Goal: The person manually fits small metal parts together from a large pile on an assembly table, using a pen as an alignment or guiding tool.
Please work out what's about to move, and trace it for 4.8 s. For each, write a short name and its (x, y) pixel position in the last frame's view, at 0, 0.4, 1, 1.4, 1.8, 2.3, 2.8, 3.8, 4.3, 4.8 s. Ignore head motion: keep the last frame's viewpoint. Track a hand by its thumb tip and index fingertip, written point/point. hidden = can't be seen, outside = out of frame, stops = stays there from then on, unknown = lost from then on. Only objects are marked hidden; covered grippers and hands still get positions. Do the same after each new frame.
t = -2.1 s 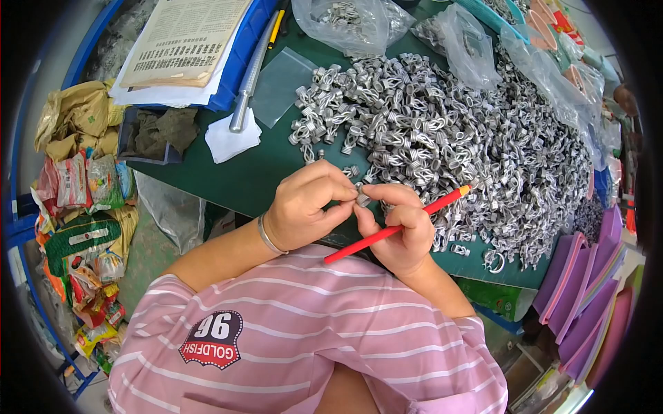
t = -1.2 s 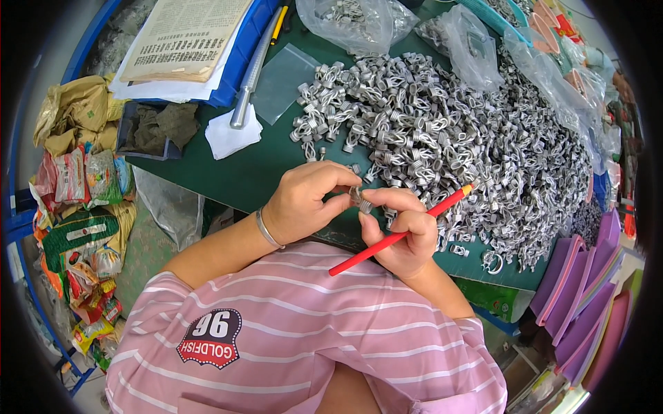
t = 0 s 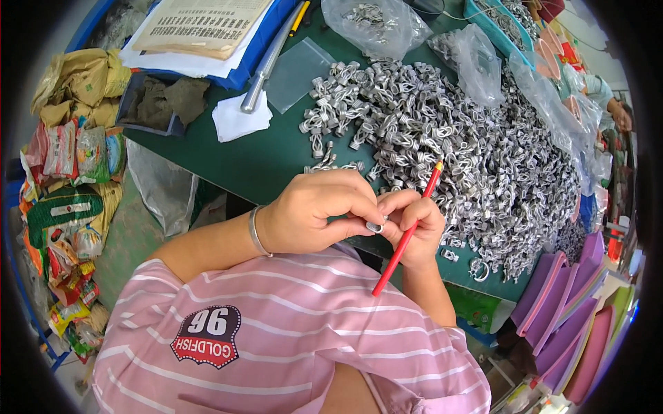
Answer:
red pencil: (408, 229) (400, 242) (379, 183) (386, 209) (387, 220) (373, 216) (380, 223) (596, 200) (350, 177) (370, 200)
silver openwork metal part: (375, 225) (361, 222) (284, 174) (309, 187) (303, 186) (292, 186) (304, 187) (312, 262) (328, 373) (292, 182)
silver openwork metal part: hidden hidden (350, 176) (344, 190) (344, 193) (330, 192) (341, 198) hidden hidden hidden
left hand: (368, 228)/(375, 217) (350, 228)/(355, 206) (304, 176)/(302, 173) (330, 199)/(334, 182) (330, 201)/(337, 179) (322, 202)/(326, 177) (326, 194)/(335, 189) unknown
right hand: (378, 227)/(405, 227) (359, 238)/(402, 237) (372, 185)/(370, 181) (367, 191)/(384, 194) (352, 211)/(387, 208) (341, 204)/(371, 206) (341, 212)/(380, 211) (603, 184)/(599, 190) (341, 183)/(341, 176) (342, 184)/(367, 188)

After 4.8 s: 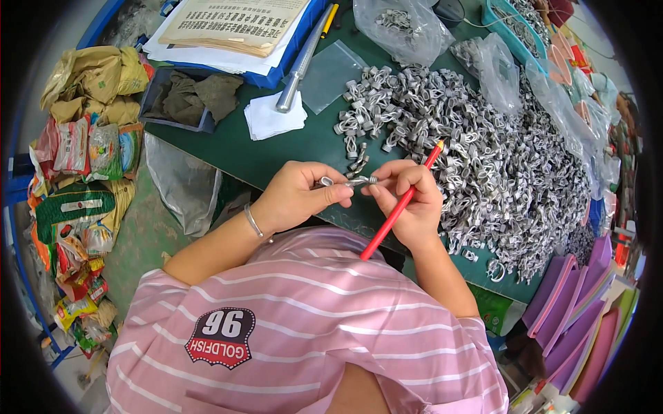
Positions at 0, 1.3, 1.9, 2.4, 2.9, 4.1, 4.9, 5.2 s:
red pencil: (403, 201) (374, 161) (405, 200) (404, 215) (418, 204) (592, 187) (410, 208) (398, 206)
silver openwork metal part: (325, 182) (304, 162) (318, 166) (327, 181) (332, 180) hidden (329, 176) (328, 187)
silver openwork metal part: (360, 181) (304, 191) hidden hidden (317, 216) hidden hidden hidden
silver openwork metal part: hidden hidden (363, 178) (364, 190) (362, 192) hidden hidden hidden
silver openwork metal part: hidden hidden (379, 171) (379, 171) (379, 171) (379, 171) (363, 186) (362, 188)
left hand: (347, 196)/(349, 188) (326, 164)/(324, 159) (341, 170)/(347, 167) (359, 203)/(357, 178) (347, 181)/(364, 184) (340, 173)/(345, 173) (355, 189)/(356, 175) (357, 204)/(361, 181)
right hand: (376, 185)/(400, 189) (358, 160)/(378, 157) (393, 177)/(407, 182) (372, 201)/(400, 207) (392, 190)/(410, 193) (599, 168)/(599, 179) (385, 188)/(404, 192) (369, 196)/(396, 196)

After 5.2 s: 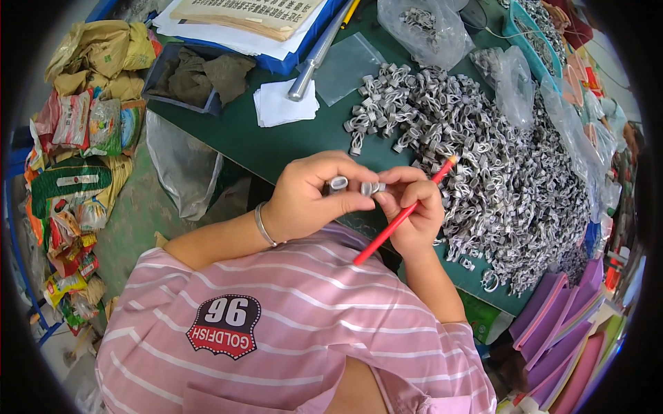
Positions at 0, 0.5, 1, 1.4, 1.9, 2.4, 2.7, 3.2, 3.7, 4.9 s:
red pencil: (406, 210) (398, 205) (391, 185) (410, 206) (404, 232) (396, 186) (416, 211) (415, 226) (396, 194) (397, 221)
silver openwork metal part: (337, 184) (321, 200) (315, 157) (334, 177) (325, 206) hidden hidden hidden hidden hidden
silver openwork metal part: (372, 188) (338, 188) hidden hidden hidden hidden hidden hidden hidden hidden
silver openwork metal part: hidden hidden (359, 168) (368, 185) (355, 198) hidden hidden hidden hidden hidden
silver openwork metal part: hidden hidden hidden hidden hidden hidden (374, 176) (376, 191) (322, 159) (320, 202)
silver openwork metal part: hidden hidden hidden hidden hidden hidden hidden hidden (371, 169) (334, 190)
left hand: (365, 204)/(372, 181) (339, 165)/(358, 165) (341, 163)/(341, 153) (362, 188)/(368, 173) (347, 176)/(366, 176) (174, 159)/(170, 158) (310, 175)/(304, 131) (360, 189)/(372, 175) (339, 158)/(343, 157) (340, 165)/(359, 167)
right hand: (377, 196)/(405, 199) (366, 184)/(388, 190) (367, 180)/(384, 178) (388, 189)/(408, 186) (364, 218)/(399, 221) (380, 184)/(391, 179) (395, 187)/(414, 195) (382, 208)/(417, 215) (385, 186)/(393, 189) (367, 201)/(390, 211)

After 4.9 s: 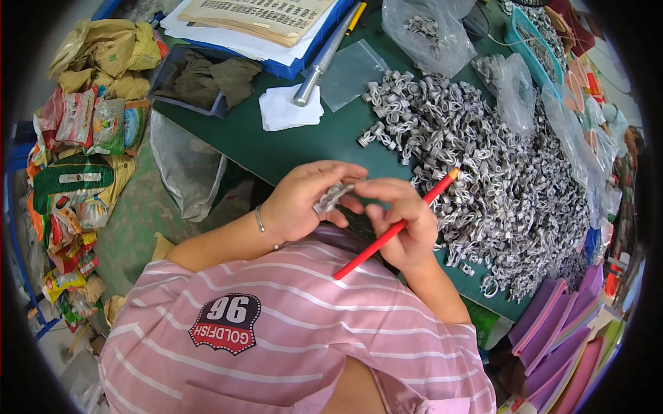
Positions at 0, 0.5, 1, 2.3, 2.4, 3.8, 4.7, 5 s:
red pencil: (398, 225) (401, 208) (405, 217) (393, 151) (408, 178) (398, 143) (413, 208) (422, 217)
silver openwork metal part: (322, 205) (323, 185) (332, 193) hidden hidden hidden hidden hidden
silver openwork metal part: hidden (365, 186) (371, 200) hidden hidden hidden hidden hidden
silver openwork metal part: hidden hidden hidden (371, 136) (376, 156) (319, 163) (348, 182) (345, 179)
left hand: (343, 169)/(362, 171) (350, 188)/(351, 184) (361, 213)/(368, 191) (343, 152)/(344, 124) (362, 161)/(365, 143) (336, 166)/(337, 162) (373, 196)/(384, 176) (372, 195)/(382, 171)
right hand: (369, 204)/(391, 215) (371, 195)/(393, 202) (379, 207)/(406, 205) (392, 153)/(391, 145) (390, 167)/(401, 169) (399, 144)/(397, 137) (392, 193)/(416, 192) (393, 199)/(423, 205)

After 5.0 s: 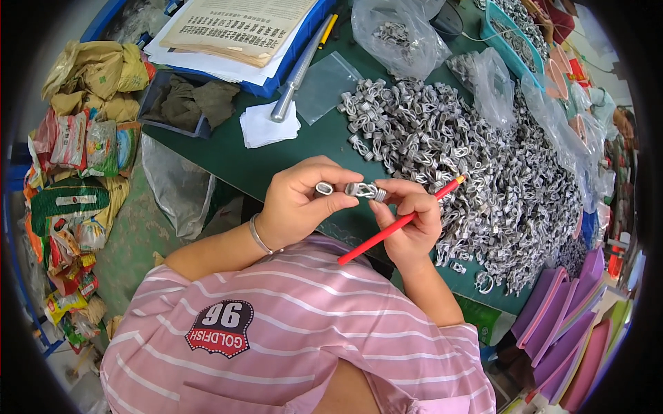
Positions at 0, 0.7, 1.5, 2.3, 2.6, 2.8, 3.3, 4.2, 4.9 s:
red pencil: (402, 220) (453, 174) (411, 220) (437, 229) (443, 180) (438, 197) (418, 228) (431, 198) (413, 224)
silver openwork metal part: (323, 188) (339, 184) (339, 188) (338, 185) (337, 185) (338, 182) (339, 190) hidden (335, 198)
silver openwork metal part: hidden hidden (373, 197) (354, 197) (351, 194) hidden hidden hidden hidden
silver openwork metal part: hidden hidden hidden hidden hidden (411, 175) (385, 198) hidden hidden
left hand: (351, 202)/(358, 179) (359, 193)/(356, 188) (365, 206)/(368, 186) (356, 180)/(366, 178) (356, 176)/(359, 172) (366, 189)/(365, 180) (373, 209)/(377, 191) (361, 194)/(365, 192) (372, 217)/(373, 194)
right hand: (373, 205)/(402, 209) (448, 161)/(457, 164) (401, 198)/(415, 203) (413, 200)/(430, 217) (436, 175)/(440, 174) (423, 186)/(435, 191) (393, 210)/(420, 216) (415, 188)/(422, 187) (396, 207)/(412, 211)

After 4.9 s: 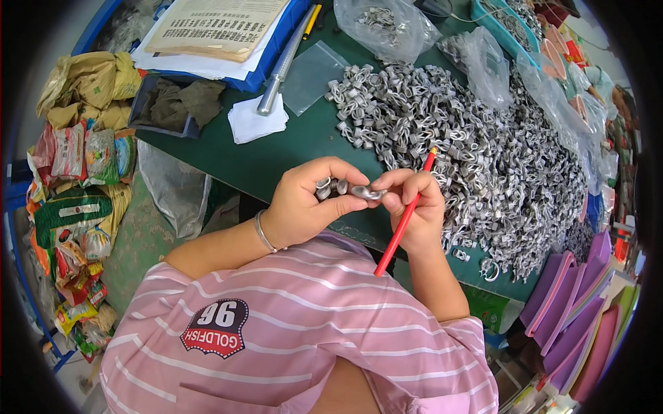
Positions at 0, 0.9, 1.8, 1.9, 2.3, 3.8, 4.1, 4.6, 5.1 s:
red pencil: (407, 211) (400, 155) (403, 204) (402, 206) (389, 183) (392, 164) (371, 119) (389, 196) (396, 209)
silver openwork metal part: (323, 188) (160, 194) hidden hidden hidden hidden hidden hidden hidden
silver openwork metal part: hidden hidden (362, 181) (363, 183) (323, 172) (307, 186) (301, 197) (316, 184) (320, 190)
left hand: (362, 205)/(362, 182) (151, 176)/(154, 175) (349, 190)/(360, 174) (346, 186)/(358, 171) (315, 156)/(334, 147) (316, 160)/(325, 161) (322, 167)/(322, 166) (342, 189)/(343, 174) (342, 180)/(357, 168)
right hand: (388, 194)/(406, 197) (397, 153)/(395, 148) (375, 191)/(401, 191) (372, 194)/(403, 193) (365, 168)/(383, 171) (369, 155)/(385, 158) (369, 119)/(373, 115) (360, 185)/(384, 180) (359, 200)/(393, 201)

